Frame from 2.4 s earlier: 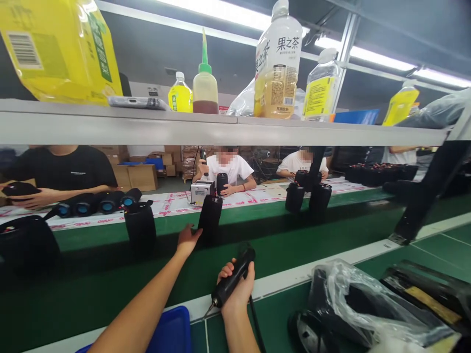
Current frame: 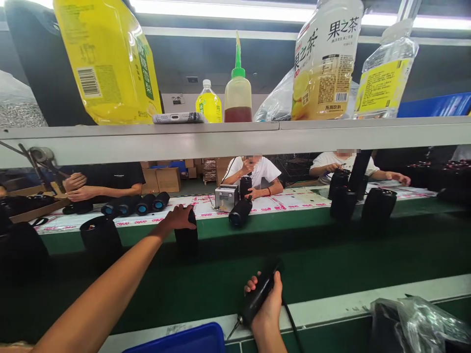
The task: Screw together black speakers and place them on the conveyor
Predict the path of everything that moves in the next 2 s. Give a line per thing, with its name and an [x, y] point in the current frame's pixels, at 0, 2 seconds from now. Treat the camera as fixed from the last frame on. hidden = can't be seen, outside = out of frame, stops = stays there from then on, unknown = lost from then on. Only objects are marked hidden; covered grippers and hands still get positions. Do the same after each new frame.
black cylindrical speaker: [185, 231] [196, 227]

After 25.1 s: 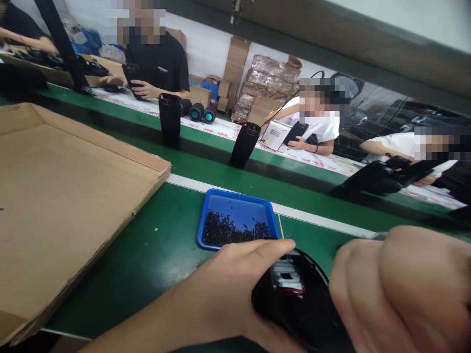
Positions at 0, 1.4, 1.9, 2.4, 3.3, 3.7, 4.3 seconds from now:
black cylindrical speaker: [294, 299] hidden [315, 147] [317, 152] [321, 161] stops
black cylindrical speaker: [244, 144] [244, 144] [244, 144] [244, 144] [255, 150] [262, 149] hidden

